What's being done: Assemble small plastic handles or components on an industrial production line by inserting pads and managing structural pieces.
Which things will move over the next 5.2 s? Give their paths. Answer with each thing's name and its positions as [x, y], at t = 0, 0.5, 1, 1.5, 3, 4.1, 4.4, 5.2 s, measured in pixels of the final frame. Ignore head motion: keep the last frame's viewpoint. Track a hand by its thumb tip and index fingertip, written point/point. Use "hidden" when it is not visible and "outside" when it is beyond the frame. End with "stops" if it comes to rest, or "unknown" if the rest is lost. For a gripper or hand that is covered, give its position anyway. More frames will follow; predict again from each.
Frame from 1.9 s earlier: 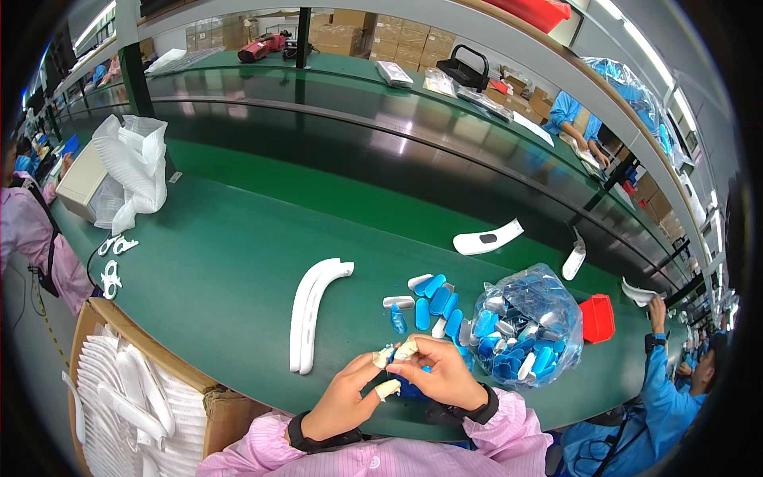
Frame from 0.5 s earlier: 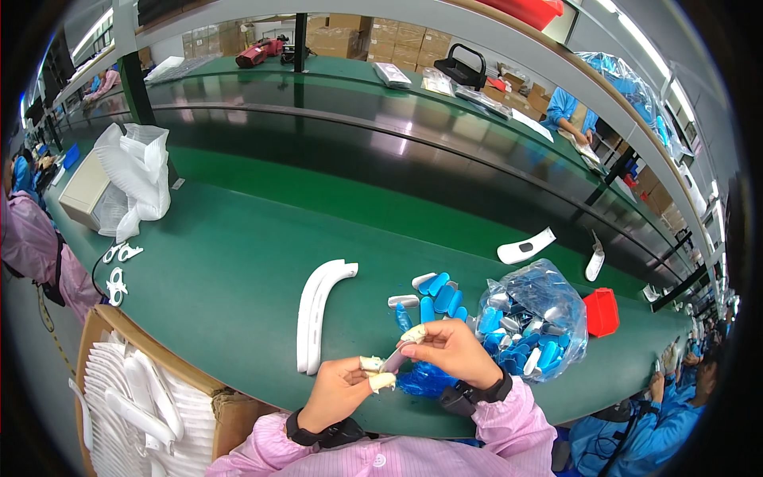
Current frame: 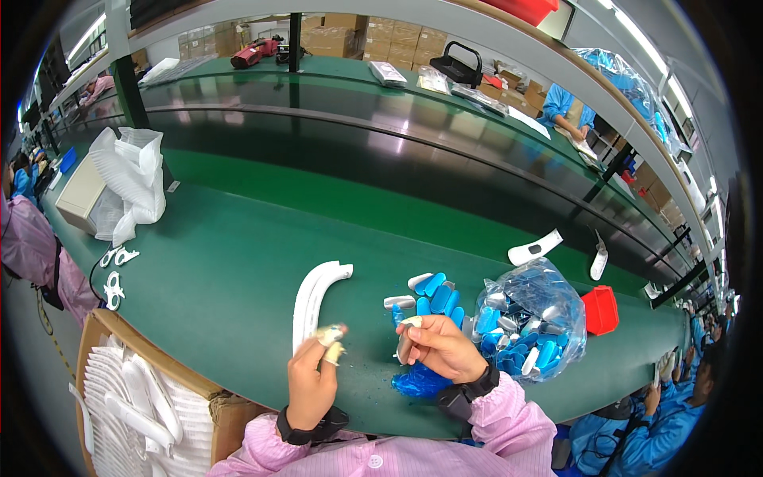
white curved plastic handle: [315, 303] [338, 301] [379, 329] [378, 328] [558, 251] stops
small gray oval pad: [405, 345] [400, 334] [385, 349] [378, 350] [479, 215] stops
small gray oval pad: [399, 302] [399, 302] hidden hidden [400, 302] [389, 355] [366, 351] [381, 349]
blue protective film piece: hidden hidden hidden hidden hidden [393, 354] [440, 338] hidden
left hand: [347, 351]/[349, 339] [335, 357]/[325, 318] [370, 379]/[356, 321] [373, 368]/[364, 333] [332, 358]/[321, 320] [388, 375]/[384, 343] [361, 350]/[359, 337] [366, 360]/[379, 351]
right hand: [414, 328]/[398, 332] [408, 328]/[396, 315] [389, 354]/[384, 332] [385, 350]/[416, 302] [410, 304]/[407, 292] [395, 375]/[405, 370] [440, 353]/[451, 351] [397, 347]/[391, 339]

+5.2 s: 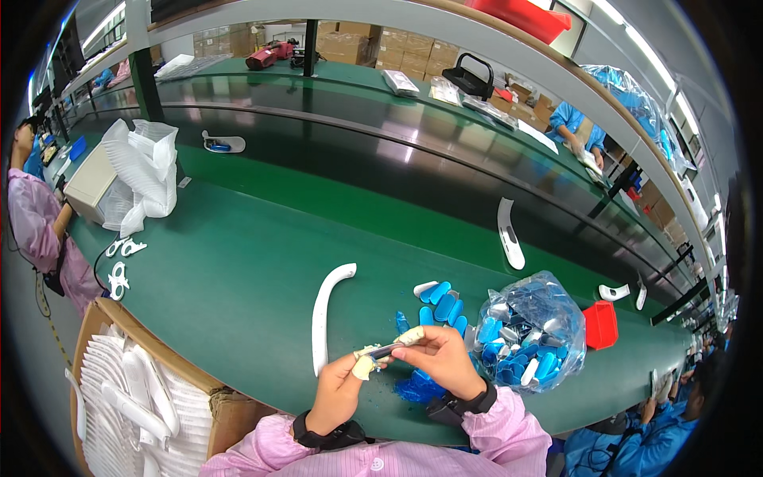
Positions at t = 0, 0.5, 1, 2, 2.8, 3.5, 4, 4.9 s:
white curved plastic handle: [320, 310] [324, 307] [383, 330] [373, 316] [479, 360] stops
small gray oval pad: [384, 352] [405, 332] [388, 351] hidden [455, 224] [455, 224] hidden hidden
left hand: [368, 363]/[382, 354] [321, 339]/[291, 297] [366, 383]/[346, 318] [363, 354]/[353, 316] [296, 433]/[301, 428] [309, 411]/[308, 398] [314, 462]/[310, 432] [173, 464]/[152, 448]
right hand: [399, 351]/[394, 343] [425, 323]/[416, 321] [399, 348]/[398, 335] [373, 359]/[371, 327] [428, 467]/[410, 459] [403, 416]/[402, 409] [425, 461]/[409, 450] [149, 367]/[146, 347]

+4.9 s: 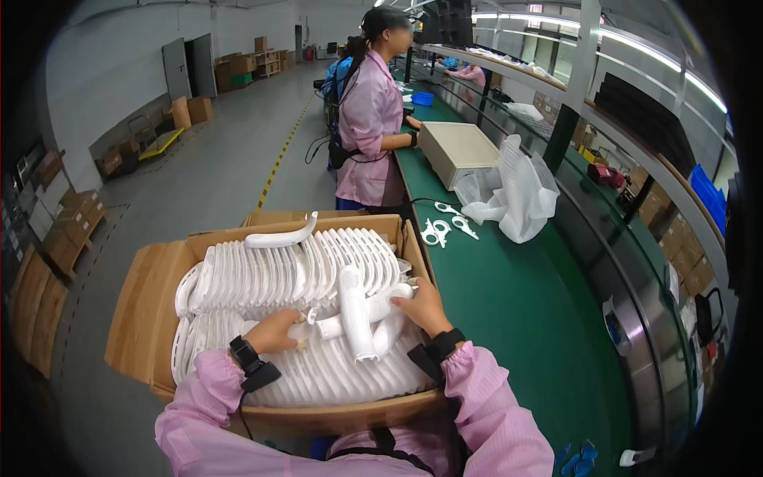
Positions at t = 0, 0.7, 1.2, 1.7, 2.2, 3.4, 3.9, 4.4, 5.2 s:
bunch of white curved handles: [364, 315] [345, 337] [346, 339] [340, 338] [332, 339] [347, 347] [388, 323] [532, 367] [511, 400]
left hand: [300, 346]/[300, 321] [310, 389]/[329, 375] [324, 340]/[298, 310] [315, 341]/[295, 311] [330, 357]/[312, 320] [328, 350]/[336, 339] [374, 334]/[372, 300] [506, 388]/[545, 341] [476, 374]/[493, 336]
right hand: [398, 297]/[410, 286] [360, 302]/[371, 302] [385, 311]/[414, 286] [372, 321]/[378, 309] [331, 330]/[342, 317] [345, 340]/[367, 320] [386, 298]/[399, 293] [563, 360]/[547, 349] [508, 423]/[542, 389]

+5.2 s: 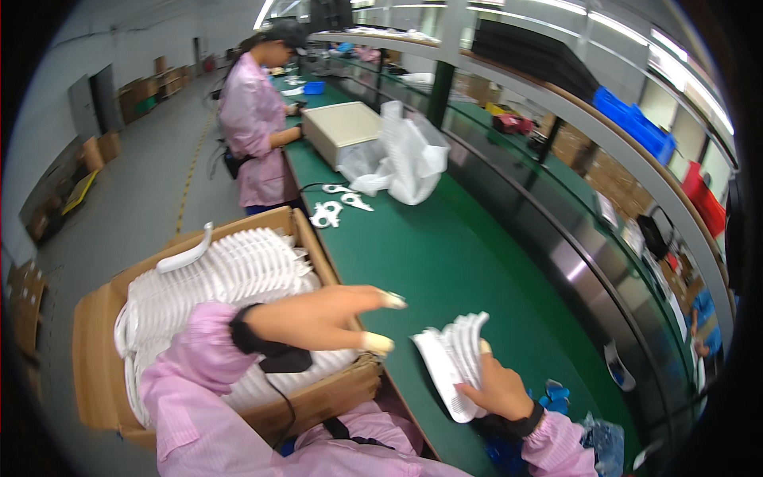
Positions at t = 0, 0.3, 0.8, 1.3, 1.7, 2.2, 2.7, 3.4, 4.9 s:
bunch of white curved handles: [455, 364] [503, 356] [490, 359] [492, 358] [491, 359] [492, 358] [493, 360] [489, 357] [473, 360]
bunch of white curved handles: [164, 358] [164, 358] [184, 363] [185, 367] [171, 381] [178, 371] [181, 315] [449, 336] [457, 325]
bunch of white curved handles: [141, 375] [141, 375] [141, 375] [141, 375] [141, 375] [141, 375] [141, 375] [141, 375] [154, 366]
left hand: [384, 347]/[397, 305] [162, 315]/[154, 302] [196, 356]/[158, 345] [196, 341]/[171, 352] [179, 352]/[163, 356] [193, 374]/[150, 339] [193, 351]/[164, 291] [438, 343]/[461, 344] [155, 377]/[136, 357]
right hand: [459, 388]/[486, 346] [503, 369]/[533, 334] [501, 360]/[525, 338] [506, 366]/[527, 335] [504, 366]/[521, 335] [505, 365]/[520, 333] [519, 365]/[537, 329] [478, 387]/[489, 367] [485, 405]/[483, 390]

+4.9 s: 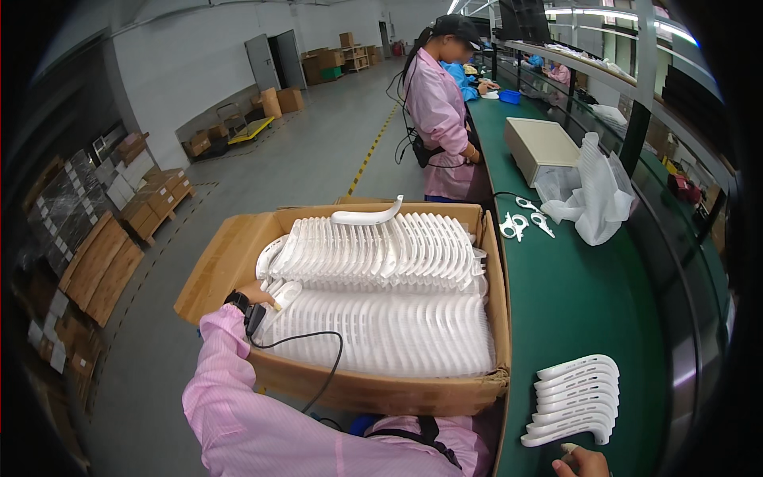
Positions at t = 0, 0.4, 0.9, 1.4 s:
bunch of white curved handles: [279, 301] [278, 299] [266, 270] [507, 203]
left hand: [274, 310]/[263, 285] [274, 310]/[264, 297] [246, 288]/[242, 281] [443, 220]/[447, 183]
right hand: [560, 462]/[567, 447] [562, 462]/[568, 448] [564, 458]/[569, 444] [568, 431]/[580, 412]

